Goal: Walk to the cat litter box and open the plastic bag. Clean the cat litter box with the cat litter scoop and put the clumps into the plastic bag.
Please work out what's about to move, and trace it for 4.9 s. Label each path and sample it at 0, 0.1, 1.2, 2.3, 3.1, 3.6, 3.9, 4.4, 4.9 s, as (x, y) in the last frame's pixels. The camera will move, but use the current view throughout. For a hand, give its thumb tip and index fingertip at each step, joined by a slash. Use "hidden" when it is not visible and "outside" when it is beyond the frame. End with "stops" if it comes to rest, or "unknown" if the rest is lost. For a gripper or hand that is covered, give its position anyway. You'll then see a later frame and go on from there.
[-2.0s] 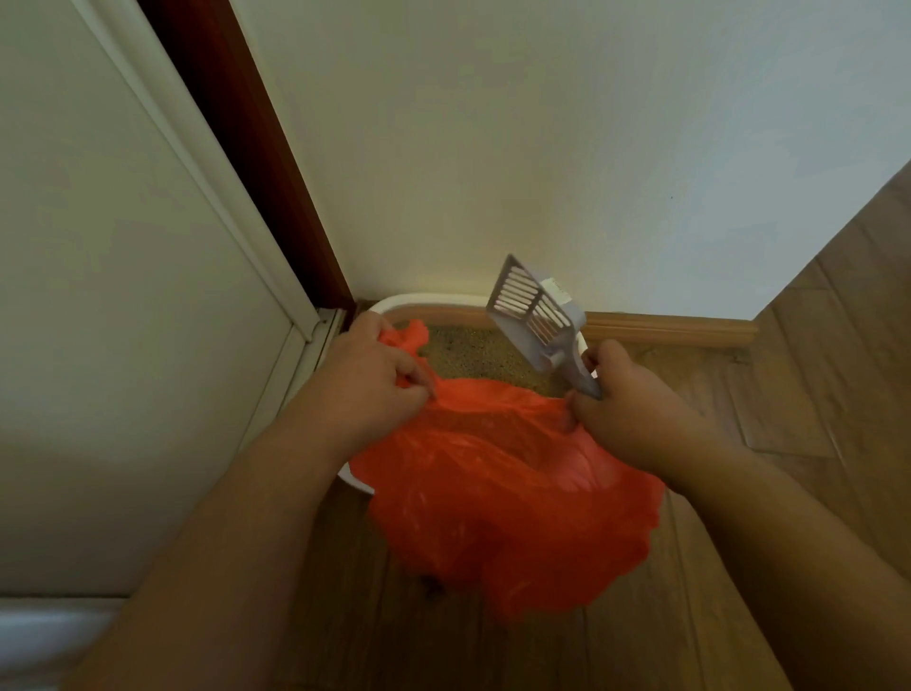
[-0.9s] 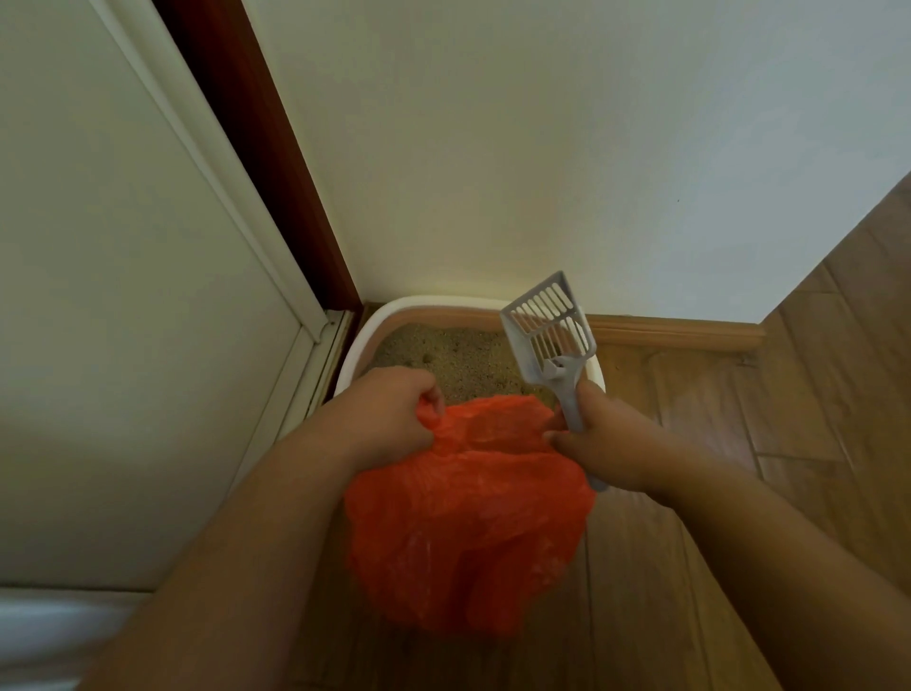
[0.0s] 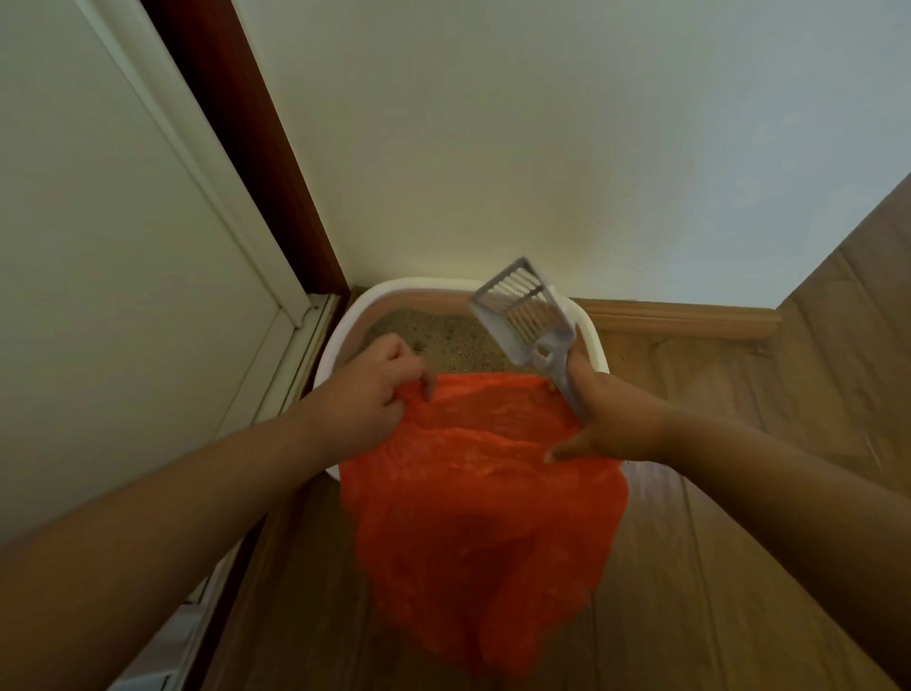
red plastic bag: (484, 506) (486, 513) (473, 564) (475, 542) (470, 528) (467, 525) (469, 521) (466, 515) (468, 509)
gray slotted litter scoop: (534, 331) (533, 342) (563, 387) (543, 379) (543, 380) (542, 385) (518, 384) (499, 379) (474, 373)
left hand: (391, 401)/(429, 397) (386, 403)/(428, 399) (388, 525)/(403, 429) (400, 469)/(421, 402) (390, 472)/(402, 393) (387, 471)/(397, 392) (385, 468)/(395, 390) (377, 465)/(387, 394) (377, 461)/(386, 391)
right hand: (544, 457)/(538, 356) (545, 447)/(543, 367) (594, 507)/(587, 425) (568, 396)/(579, 384) (570, 385)/(579, 379) (550, 395)/(573, 391) (540, 388)/(555, 398) (518, 384)/(527, 387) (493, 375)/(511, 387)

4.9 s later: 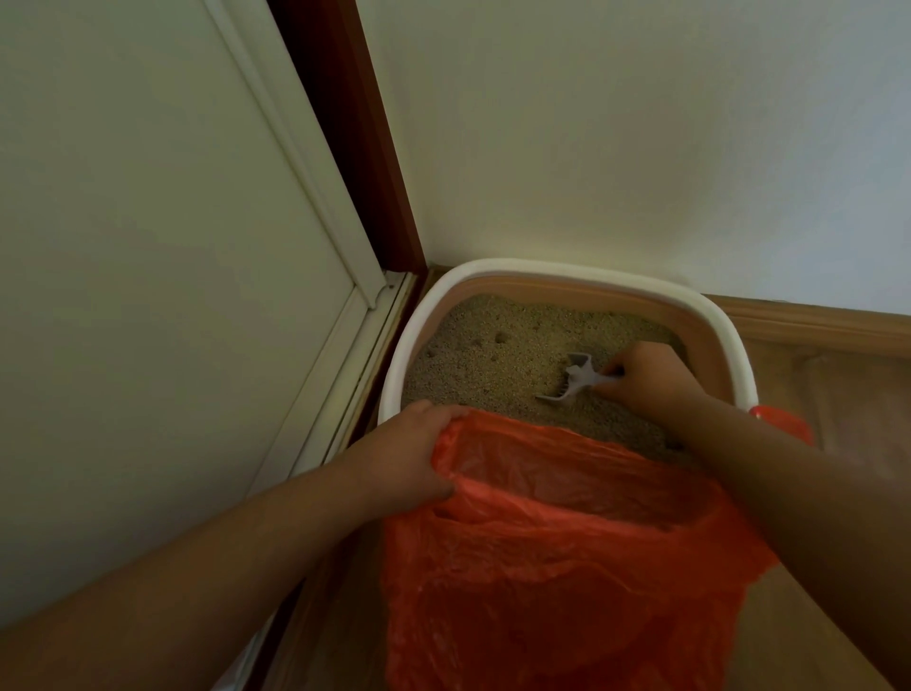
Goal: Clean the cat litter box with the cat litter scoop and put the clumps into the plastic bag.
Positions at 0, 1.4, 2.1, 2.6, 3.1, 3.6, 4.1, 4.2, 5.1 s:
red plastic bag: (572, 558) (510, 532) (557, 559) (568, 581) (567, 581) (573, 587) (574, 604) (574, 606) (578, 617)
gray slotted litter scoop: (574, 379) (491, 337) (541, 336) (594, 348) (604, 351) (597, 345) (575, 389) (573, 419) (558, 525)
left hand: (461, 481)/(473, 396) (433, 475)/(440, 392) (461, 485)/(468, 389) (488, 492)/(494, 381) (491, 492)/(495, 381) (491, 520)/(493, 382) (490, 563)/(495, 390) (487, 562)/(488, 389) (498, 576)/(495, 392)
right hand: (598, 384)/(620, 400) (509, 345)/(514, 352) (588, 360)/(593, 348) (650, 376)/(655, 361) (662, 387)/(667, 370) (657, 378)/(660, 360) (656, 406)/(650, 382) (656, 425)/(646, 403) (627, 501)/(602, 494)

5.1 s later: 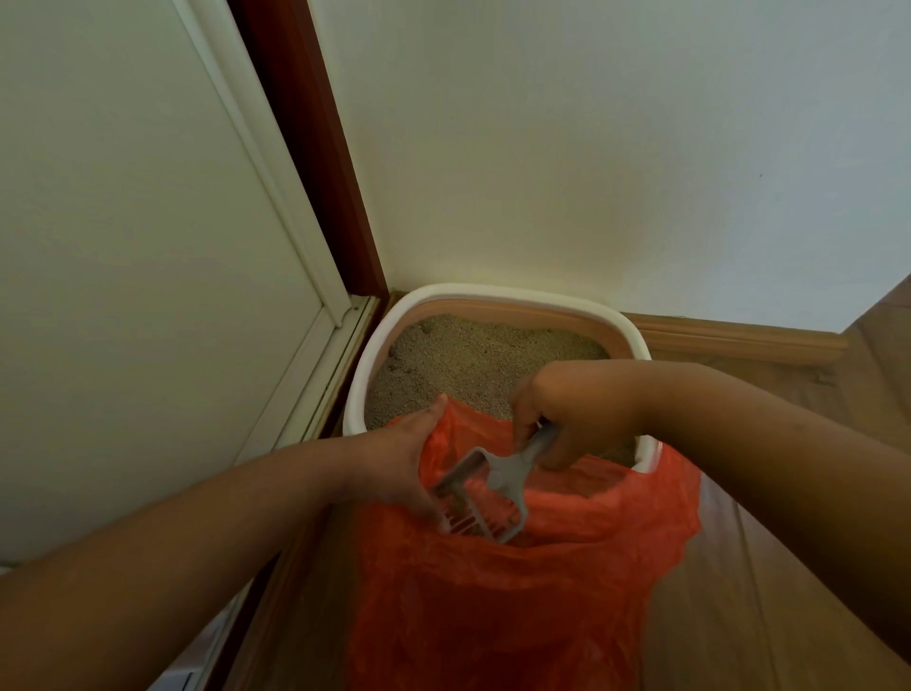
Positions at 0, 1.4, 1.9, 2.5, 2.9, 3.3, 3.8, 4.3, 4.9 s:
red plastic bag: (512, 563) (515, 579) (511, 577) (488, 547) (462, 526) (459, 506) (459, 506) (503, 525) (516, 546)
gray slotted litter scoop: (494, 484) (521, 420) (507, 431) (455, 412) (438, 384) (430, 364) (425, 353) (472, 343) (553, 351)
left hand: (446, 532)/(445, 386) (425, 508)/(436, 486) (417, 493)/(426, 476) (401, 469)/(412, 458) (391, 446)/(401, 431) (382, 435)/(393, 400) (382, 436)/(393, 399) (413, 436)/(418, 394) (446, 472)/(459, 374)
right hand: (546, 460)/(528, 458) (556, 424)/(560, 419) (539, 433)/(551, 438) (479, 417)/(493, 427) (457, 389)/(460, 397) (447, 370)/(449, 369) (450, 371)/(456, 361) (513, 361)/(516, 351) (604, 373)/(602, 355)

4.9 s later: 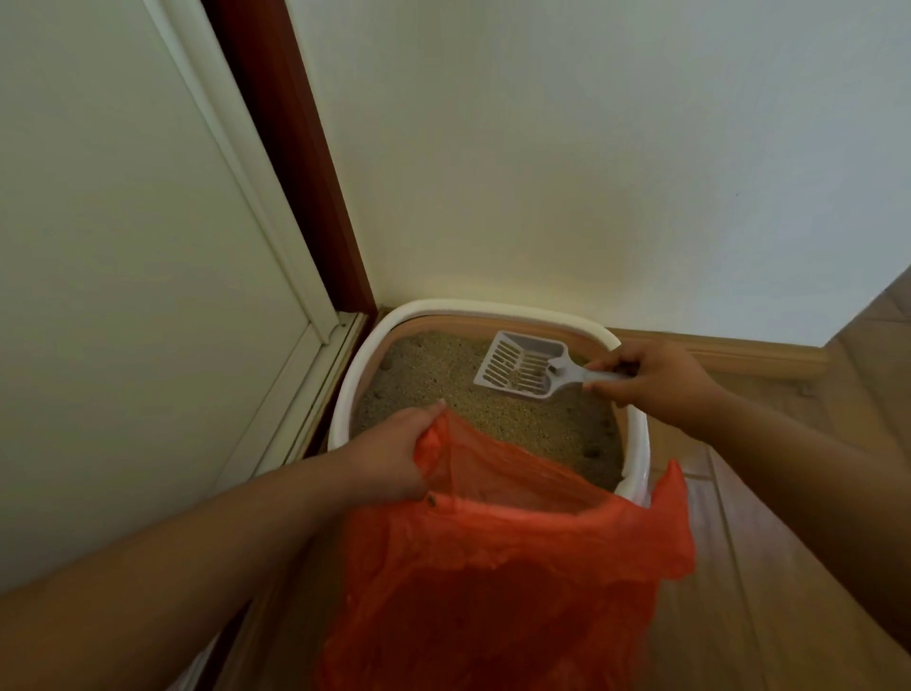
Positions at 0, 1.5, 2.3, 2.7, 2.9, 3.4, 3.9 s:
red plastic bag: (501, 567) (498, 604) (496, 593) (494, 592) (491, 591) (496, 581) (499, 573)
gray slotted litter scoop: (538, 368) (489, 507) (588, 445) (608, 463) (609, 452) (562, 417) (536, 398)
left hand: (430, 492)/(444, 391) (418, 561)/(439, 404) (422, 538)/(438, 449) (415, 541)/(432, 456) (413, 541)/(429, 455) (418, 534)/(433, 447) (412, 530)/(426, 451)
right hand: (588, 389)/(586, 371) (536, 483)/(518, 479) (593, 426)/(599, 407) (601, 430)/(611, 416) (620, 427)/(633, 410) (594, 426)/(598, 420) (570, 405)/(574, 404)

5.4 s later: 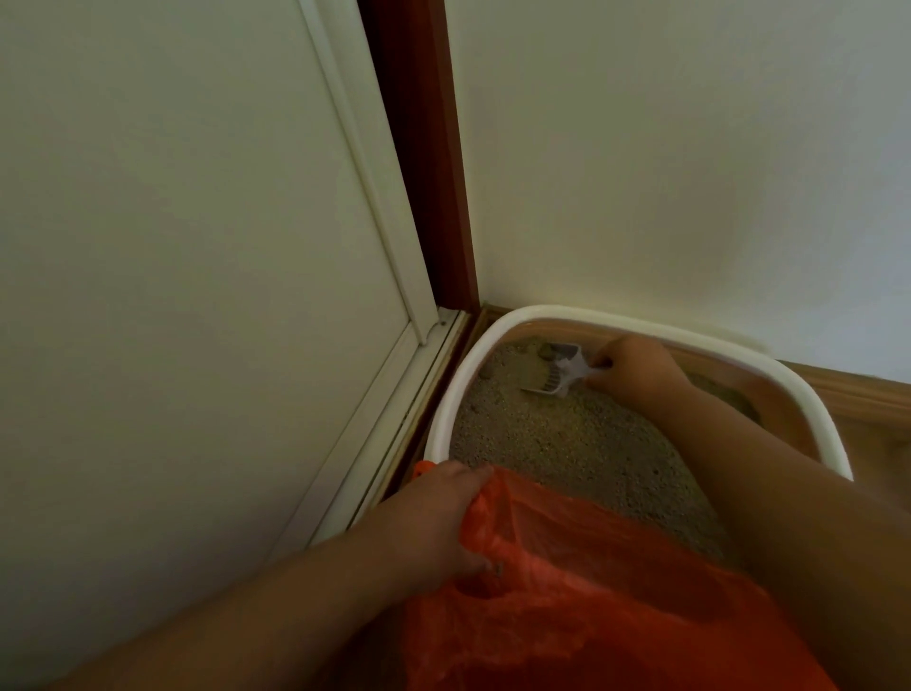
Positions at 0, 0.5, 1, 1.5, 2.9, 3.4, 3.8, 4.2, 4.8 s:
red plastic bag: (591, 606) (571, 603) (567, 617) (616, 652) (637, 680) (636, 679) (642, 689) outside outside
gray slotted litter scoop: (564, 369) (527, 391) (523, 385) (550, 439) (663, 439) (699, 428) (683, 437) (679, 466) (626, 648)
left hand: (501, 558)/(497, 448) (498, 562)/(496, 454) (492, 576)/(494, 465) (499, 617)/(509, 508) (560, 602)/(554, 471) (565, 611)/(556, 461) (555, 632)/(558, 476) outside/(549, 497) outside/(548, 481)
right hand: (587, 379)/(590, 374) (550, 408)/(551, 399) (555, 413)/(557, 402) (601, 454)/(602, 451) (735, 480)/(732, 463) (776, 479)/(777, 459) (761, 485)/(761, 469) (781, 508)/(770, 481) (714, 636)/(676, 607)

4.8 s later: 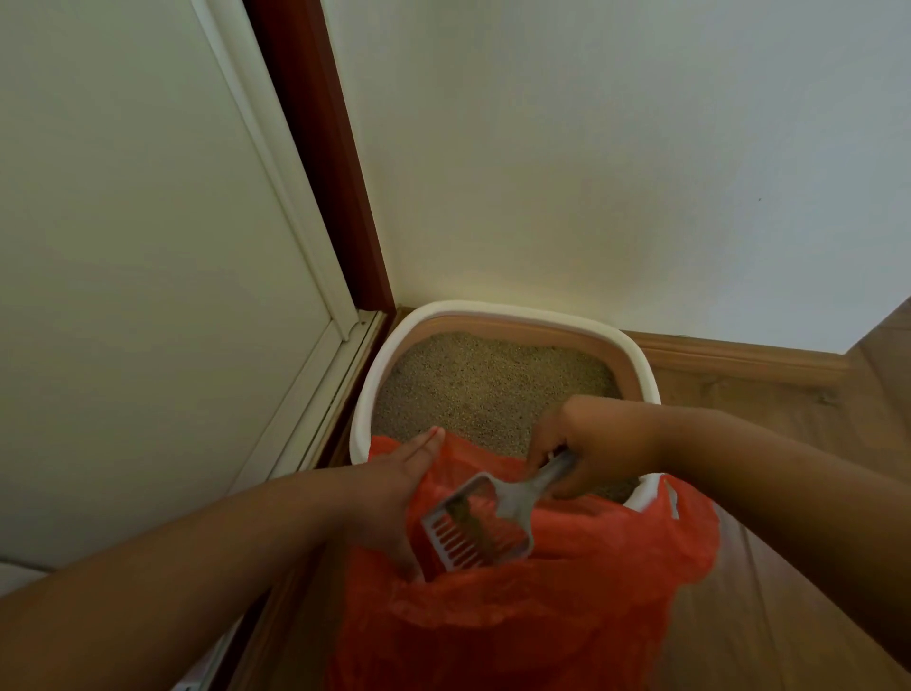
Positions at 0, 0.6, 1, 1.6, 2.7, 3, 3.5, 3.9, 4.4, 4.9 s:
gray slotted litter scoop: (494, 513) (495, 533) (511, 489) (499, 503) (491, 515) (504, 499) (500, 510) (503, 483) (546, 383) (604, 403)
left hand: (421, 577)/(442, 419) (432, 572)/(451, 426) (432, 567)/(454, 439) (432, 556)/(446, 435) (418, 527)/(444, 436) (427, 498)/(441, 485) (403, 559)/(426, 556) (403, 569)/(415, 552) (401, 533)/(424, 484) (404, 508)/(403, 497)
right hand: (546, 491)/(526, 481) (540, 501)/(530, 502) (562, 460)/(543, 450) (547, 470)/(532, 469) (541, 492)/(523, 485) (557, 480)/(536, 468) (552, 490)/(534, 482) (552, 475)/(539, 461) (590, 386)/(589, 376) (614, 398)/(621, 382)

